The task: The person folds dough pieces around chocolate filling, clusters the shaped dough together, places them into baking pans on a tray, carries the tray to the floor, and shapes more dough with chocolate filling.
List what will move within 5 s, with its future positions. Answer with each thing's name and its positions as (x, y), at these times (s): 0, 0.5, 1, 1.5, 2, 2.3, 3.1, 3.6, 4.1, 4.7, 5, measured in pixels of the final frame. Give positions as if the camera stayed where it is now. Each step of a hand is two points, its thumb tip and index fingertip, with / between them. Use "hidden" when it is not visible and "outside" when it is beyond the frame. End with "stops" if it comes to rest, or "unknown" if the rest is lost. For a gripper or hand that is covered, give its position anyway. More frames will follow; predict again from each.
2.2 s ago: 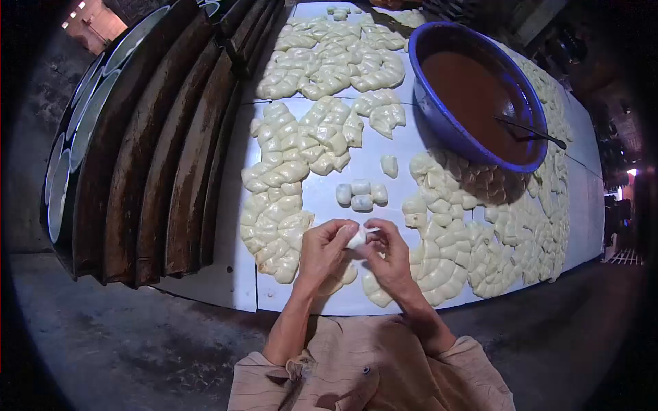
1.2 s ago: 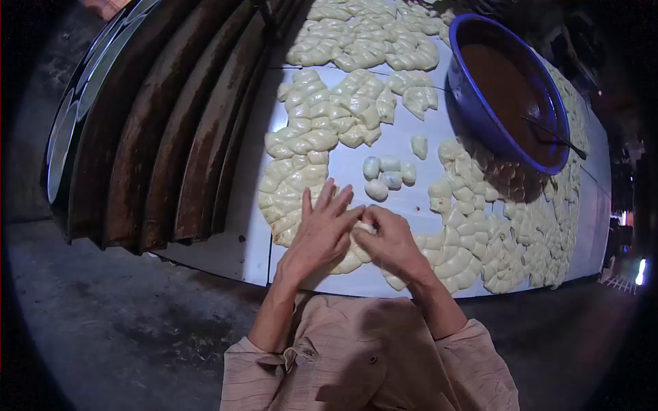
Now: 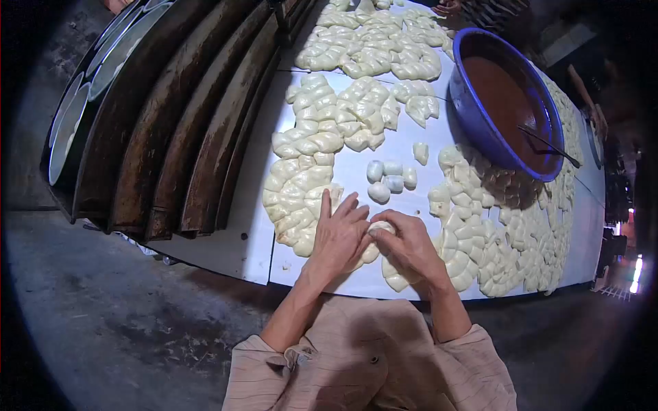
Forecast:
dough piece with chocolate filling: (380, 229) (437, 214) (445, 219) (526, 158) (519, 134) (493, 127) (415, 176) (398, 196) (402, 218) (401, 195) hidden
left hand: (369, 239)/(370, 222) (383, 259)/(375, 207) (433, 221)/(419, 182) (482, 222)/(457, 170) (458, 209)/(452, 188) (463, 211)/(459, 193) (402, 176)/(405, 172) (396, 177)/(397, 176) (405, 213)/(409, 209) (375, 205)/(358, 157) (381, 203)/(376, 158)
right hand: (377, 234)/(377, 223) (443, 230)/(435, 201) (437, 227)/(445, 213) (538, 152)/(535, 149) (520, 118)/(517, 122) (494, 124)/(492, 125) (418, 195)/(425, 170) (407, 218)/(402, 194) (408, 206)/(412, 199) (405, 197)/(421, 182) (402, 192)/(416, 164)

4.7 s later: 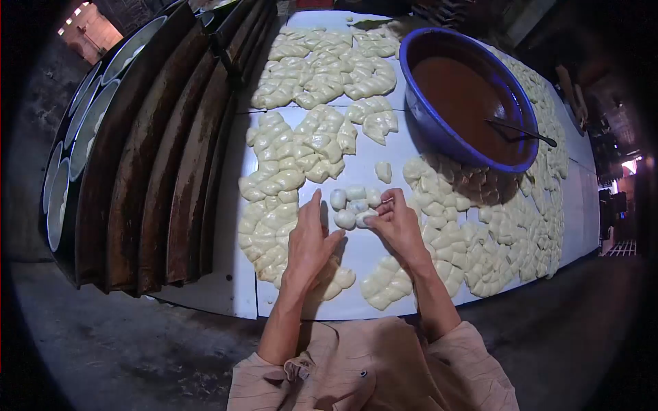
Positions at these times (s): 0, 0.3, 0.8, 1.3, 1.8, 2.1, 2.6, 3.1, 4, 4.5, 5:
cluster of filled dough balls: (357, 206) (358, 204) (357, 204) (330, 210) (22, 234) (28, 196) (38, 138) (88, 72) (106, 78) (84, 93) (84, 93)
black tray with six round pans: (84, 118) (84, 118) (84, 118) (84, 118) (84, 118) (84, 118) (84, 118) (84, 118) (84, 118) (73, 117) (143, 92)
left hand: (340, 234)/(316, 191) (349, 230)/(337, 187) (356, 227)/(340, 185) (328, 236)/(306, 182) unknown
right hand: (370, 220)/(385, 202) (366, 216)/(377, 185) (373, 204)/(371, 182) (349, 211)/(337, 186) (39, 222)/(31, 161) (28, 190)/(32, 160) (36, 138)/(43, 114) (89, 72)/(99, 56) (122, 67)/(128, 63) (122, 79)/(133, 66) (164, 111)/(177, 111)

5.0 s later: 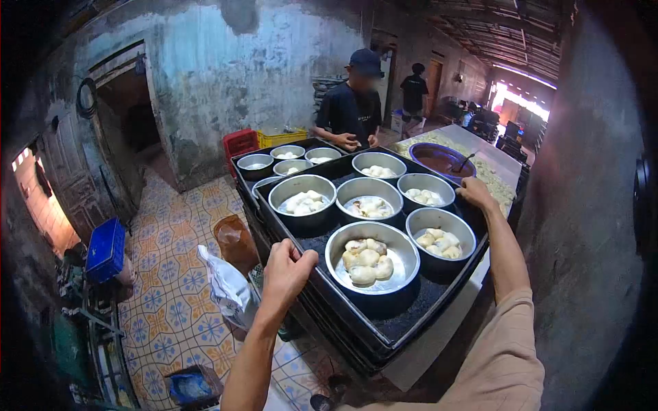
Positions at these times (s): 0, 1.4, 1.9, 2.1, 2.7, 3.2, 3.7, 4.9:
black tray with six round pans: (368, 214) (198, 215) (146, 224) (151, 224) (163, 218) (181, 217) (195, 224) (207, 241)
yellowish cluster of dough balls: (367, 261) (367, 261) (367, 261) (367, 261) (367, 261) (367, 261) (367, 261) (194, 240)
left hand: (313, 253)/(293, 264) (134, 259)/(130, 261) (119, 247)/(116, 246) (122, 244)/(119, 245) (131, 231)/(129, 232) (151, 219)/(151, 217) (171, 227)/(170, 228) (191, 239)/(190, 238)
right hand: (457, 192)/(463, 190) (253, 143)/(265, 139) (178, 182)/(183, 180) (182, 186)/(188, 186) (192, 197)/(197, 201) (212, 210)/(215, 213) (221, 213)/(224, 216) (227, 224)/(231, 224)

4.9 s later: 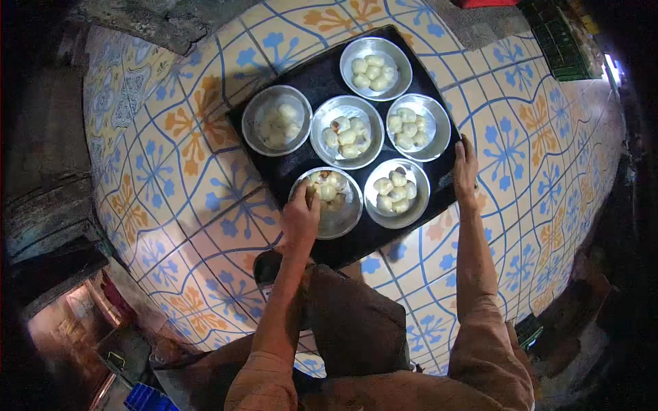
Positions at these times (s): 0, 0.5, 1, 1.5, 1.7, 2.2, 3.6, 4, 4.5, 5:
left hand: (317, 195)/(306, 179) (315, 193)/(310, 175) (321, 194)/(318, 183) (320, 199)/(326, 185) (318, 200)/(325, 184) (379, 212)/(373, 199) (388, 229)/(381, 223) (386, 233)/(380, 224) (387, 229)/(381, 217) (293, 215)/(281, 208)
right hand: (459, 143)/(463, 135) (338, 204)/(344, 189) (342, 203)/(350, 188) (337, 207)/(349, 201) (340, 209)/(345, 205) (405, 188)/(403, 172) (417, 181)/(422, 164) (394, 189)/(400, 173) (452, 194)/(467, 179) (443, 208)/(467, 213)

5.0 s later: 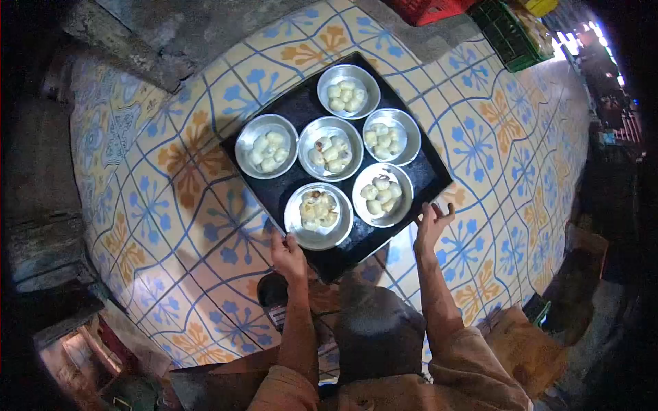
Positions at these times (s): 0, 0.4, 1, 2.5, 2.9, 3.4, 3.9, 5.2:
left hand: (291, 233)/(279, 228) (276, 239)/(250, 230) (274, 289)/(244, 266) outside outside outside outside/(533, 410) (570, 365)/(567, 363)
right hand: (426, 203)/(448, 205) (390, 177)/(440, 158) (428, 209)/(470, 175) outside outside outside outside unknown

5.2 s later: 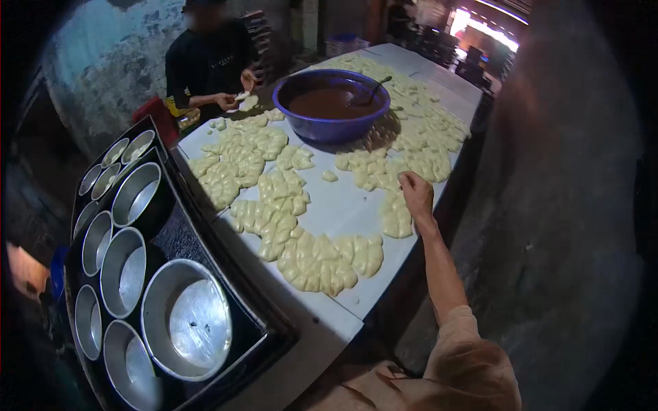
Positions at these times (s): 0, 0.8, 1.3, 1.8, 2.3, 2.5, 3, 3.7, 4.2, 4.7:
dough piece with chocolate filling: hidden hidden hidden (367, 248) (367, 248) (364, 248) (366, 239) (366, 191) (372, 177) (367, 135)
left hand: (284, 348)/(283, 346) (328, 389)/(324, 390) (374, 355)/(368, 362) (359, 340)/(362, 349) (361, 245)/(344, 244) (371, 243)/(351, 238) (375, 239)/(354, 228) (383, 217)/(353, 210) (378, 170)/(349, 169) (397, 152)/(361, 148)
right hand: (401, 176)/(401, 175) (340, 275)/(318, 259) (353, 311)/(330, 313) (371, 131)/(369, 114) (374, 233)/(363, 226) (376, 238)/(363, 232) (369, 231)/(363, 232) (375, 176)/(361, 178) (374, 173)/(368, 167) (371, 114)/(368, 115)

